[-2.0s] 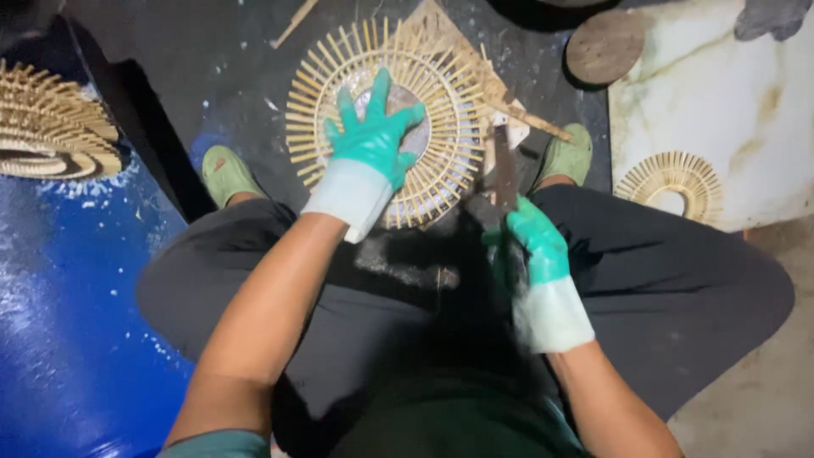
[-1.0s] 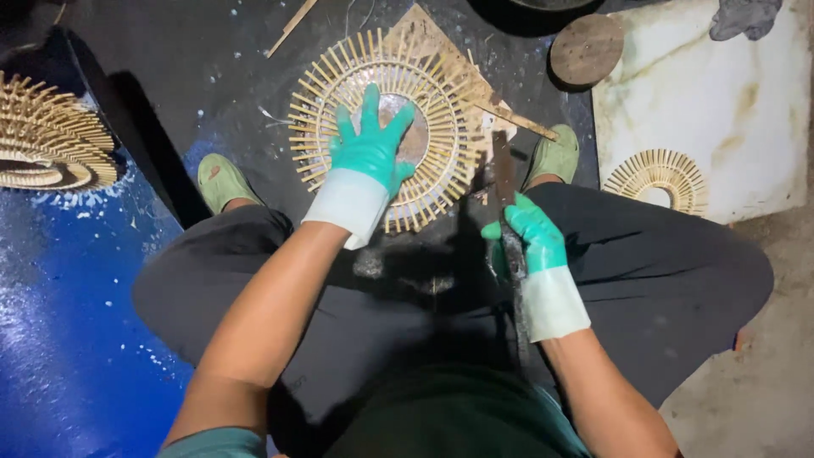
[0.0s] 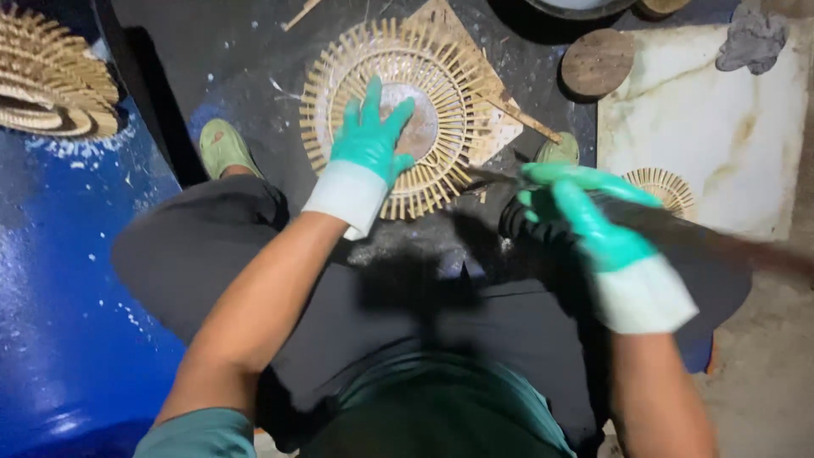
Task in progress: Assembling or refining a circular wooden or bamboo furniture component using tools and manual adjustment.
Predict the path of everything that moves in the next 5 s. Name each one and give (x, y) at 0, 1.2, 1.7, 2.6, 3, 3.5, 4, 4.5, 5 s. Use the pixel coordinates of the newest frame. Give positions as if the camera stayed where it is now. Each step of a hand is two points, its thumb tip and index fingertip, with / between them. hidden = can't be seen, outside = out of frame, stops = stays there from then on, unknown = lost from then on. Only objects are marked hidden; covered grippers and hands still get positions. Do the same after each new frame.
circular bamboo spoked frame: (397, 120) (393, 138) (395, 132) (389, 129) (389, 136) (381, 136) (385, 124) (394, 124) (400, 127)
long flat metal blade: (636, 219) (593, 251) (510, 275) (513, 259) (538, 259) (506, 272) (607, 248) (575, 248) (571, 250)
round turntable mold: (399, 122) (396, 142) (398, 135) (392, 133) (390, 139) (385, 139) (390, 126) (399, 127) (402, 129)
left hand: (408, 172)/(411, 111) (399, 173)/(416, 126) (411, 174)/(420, 113) (413, 176)/(413, 112) (412, 177)/(412, 112) (407, 177)/(424, 133) (410, 169)/(407, 106) (403, 167)/(425, 118) (409, 171)/(416, 111)
right hand: (561, 190)/(543, 180) (509, 209)/(498, 195) (512, 228)/(494, 223) (513, 231)/(491, 219) (538, 214)/(519, 192) (501, 225)/(482, 221) (519, 204)/(518, 181) (495, 206)/(494, 190) (496, 210)/(496, 193)

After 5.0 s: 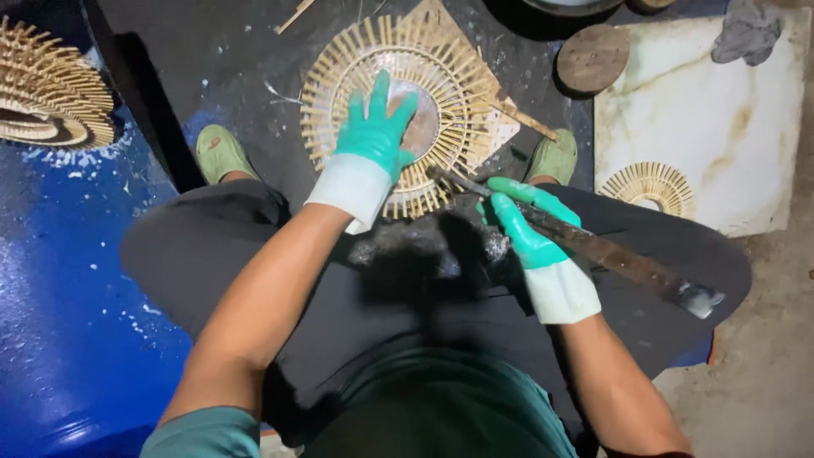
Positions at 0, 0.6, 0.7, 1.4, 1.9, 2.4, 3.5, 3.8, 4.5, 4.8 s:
circular bamboo spoked frame: (397, 118) (397, 122) (401, 123) (393, 132) (392, 132) (389, 139) (385, 130) (380, 129) (376, 151) (365, 150)
long flat metal blade: (572, 238) (571, 241) (570, 241) (604, 237) (521, 259) (520, 264) (503, 245) (489, 228) hidden hidden
round turntable mold: (399, 121) (398, 124) (402, 125) (395, 136) (393, 136) (391, 143) (387, 132) (382, 132) (379, 153) (371, 154)
left hand: (407, 163)/(413, 102) (414, 167)/(418, 113) (412, 171)/(419, 110) (413, 172)/(412, 112) (415, 176)/(416, 108) (412, 181)/(419, 114) (410, 168)/(407, 114) (397, 169)/(406, 120) (339, 145)/(309, 108) (357, 156)/(328, 103)
right hand: (496, 200)/(496, 183) (497, 204)/(497, 184) (498, 204)/(497, 186) (527, 198)/(513, 184) (515, 211)/(495, 202) (515, 211)/(494, 218) (501, 204)/(483, 199) (494, 194)/(477, 193) (448, 77)/(462, 78) (363, 97)/(388, 95)

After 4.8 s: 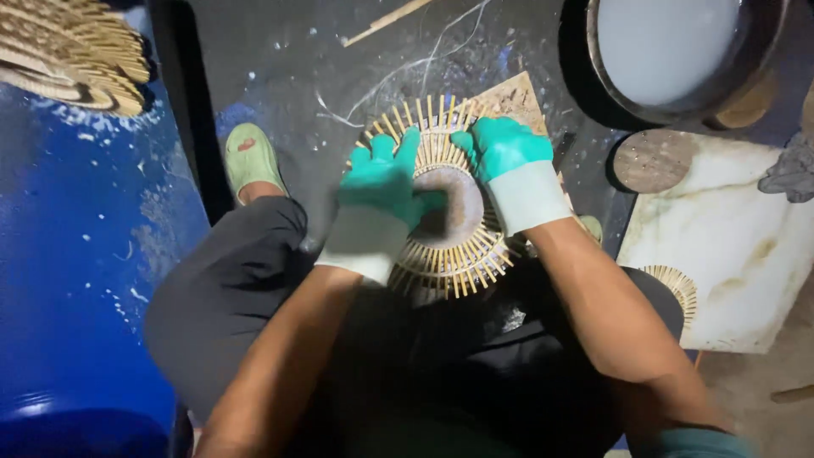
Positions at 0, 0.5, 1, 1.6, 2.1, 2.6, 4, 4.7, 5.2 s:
circular bamboo spoked frame: (439, 197) (450, 204) (449, 199) (451, 170) (451, 176) (456, 167) (456, 184) (457, 187) (457, 173)
round turntable mold: (444, 204) (456, 211) (455, 205) (454, 182) (457, 186) (459, 179) (464, 194) (463, 197) (462, 184)
left hand: (426, 199)/(412, 134) (428, 204)/(401, 141) (429, 201)/(390, 141) (410, 165)/(391, 114) (439, 190)/(407, 102) (403, 142)/(378, 122) (454, 204)/(409, 125) (455, 205)/(406, 116) (402, 156)/(367, 115)
right hand: (456, 142)/(481, 147) (489, 121)/(511, 128) (510, 130)/(526, 145) (670, 89)/(654, 126) (551, 130)/(565, 146) (668, 103)/(658, 138) (546, 133)/(564, 144) (537, 151)/(558, 168) (572, 134)/(584, 157)

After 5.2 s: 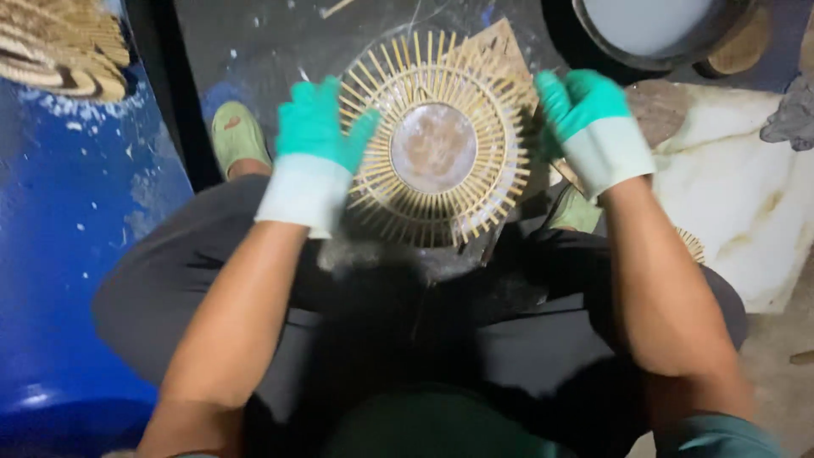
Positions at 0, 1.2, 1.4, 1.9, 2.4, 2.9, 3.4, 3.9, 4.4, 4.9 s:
circular bamboo spoked frame: (430, 140) (421, 127) (428, 124) (552, 152) (463, 133) (448, 139) (426, 131) (411, 114) (424, 121) (421, 117)
long flat metal blade: (509, 204) (509, 204) (509, 204) (508, 175) (507, 161) (507, 152) (578, 234) outside (553, 323) (544, 314)
round turntable mold: (432, 148) (423, 137) (423, 137) (423, 137) (423, 137) (423, 137) (431, 125) (413, 109) (426, 131) (425, 127)
left hand: (373, 124)/(335, 85) (362, 125)/(308, 79) (346, 100)/(330, 99) (550, 205)/(577, 142) (486, 148)/(490, 137) (463, 179)/(479, 114) (434, 168)/(439, 93) (431, 139)/(406, 83) (450, 166)/(454, 74) (437, 163)/(463, 91)
right hand: (535, 86)/(552, 112) (481, 121)/(514, 120) (479, 108)/(505, 117) (568, 92)/(536, 102) (536, 141)/(519, 142) (478, 183)/(486, 181) (552, 177)/(530, 187) outside (542, 246)/(544, 218) (524, 241)/(521, 216)

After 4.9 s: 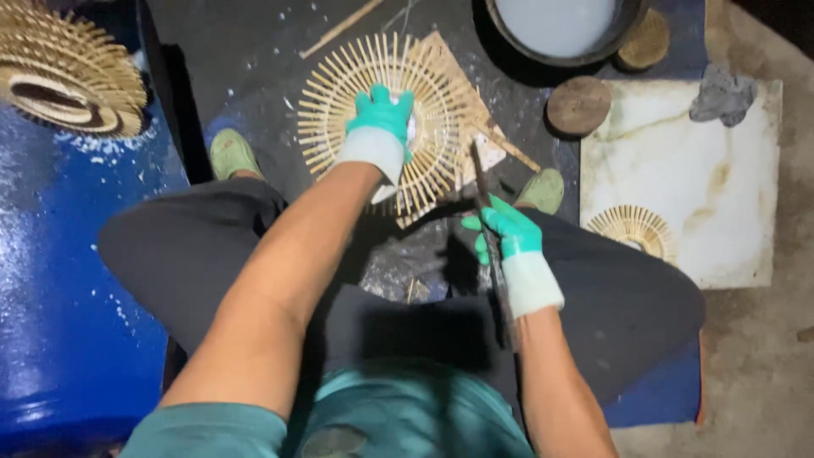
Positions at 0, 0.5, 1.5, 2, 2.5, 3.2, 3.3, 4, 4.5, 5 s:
left hand: (403, 159)/(413, 100) (407, 153)/(418, 109) (398, 147)/(418, 118) (406, 160)/(422, 118) (406, 161)/(413, 99) (404, 149)/(418, 108) (403, 148)/(418, 107) (401, 150)/(422, 121) (407, 163)/(411, 96) (404, 153)/(414, 110)

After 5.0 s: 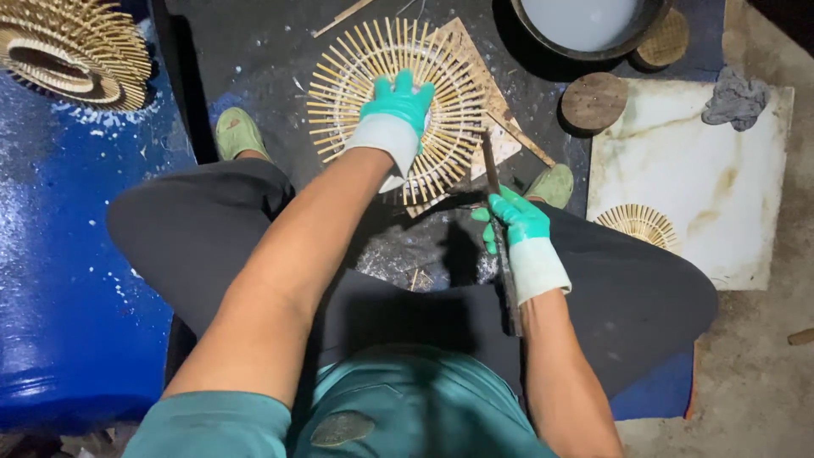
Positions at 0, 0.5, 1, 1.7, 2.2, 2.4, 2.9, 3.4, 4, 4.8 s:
left hand: (417, 141)/(430, 96) (418, 136)/(434, 101) (417, 134)/(433, 94) (413, 138)/(433, 91) (422, 138)/(435, 93) (419, 139)/(428, 83) (425, 136)/(436, 95) (421, 134)/(438, 98) (421, 131)/(442, 106) (429, 125)/(439, 100)

